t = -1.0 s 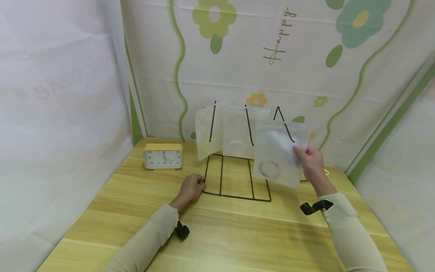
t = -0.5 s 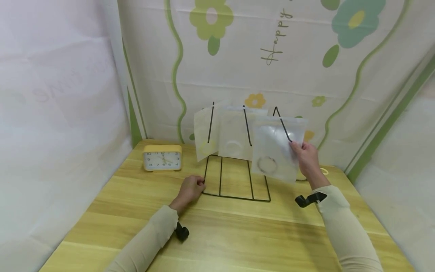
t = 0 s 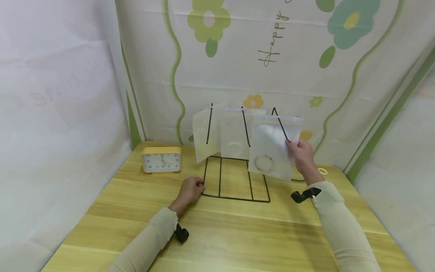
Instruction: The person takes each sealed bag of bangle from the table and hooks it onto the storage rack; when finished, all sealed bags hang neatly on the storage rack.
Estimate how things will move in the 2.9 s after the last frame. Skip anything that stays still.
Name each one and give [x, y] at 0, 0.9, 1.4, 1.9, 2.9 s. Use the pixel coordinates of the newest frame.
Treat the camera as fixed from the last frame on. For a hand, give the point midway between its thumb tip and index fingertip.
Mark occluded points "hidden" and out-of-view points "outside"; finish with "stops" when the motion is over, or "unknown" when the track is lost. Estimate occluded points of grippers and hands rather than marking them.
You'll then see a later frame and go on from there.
translucent sealed bag with dark bangle: [274, 147] [272, 141] [271, 139] [271, 138] hidden
right hand: [287, 142] [285, 135] stops

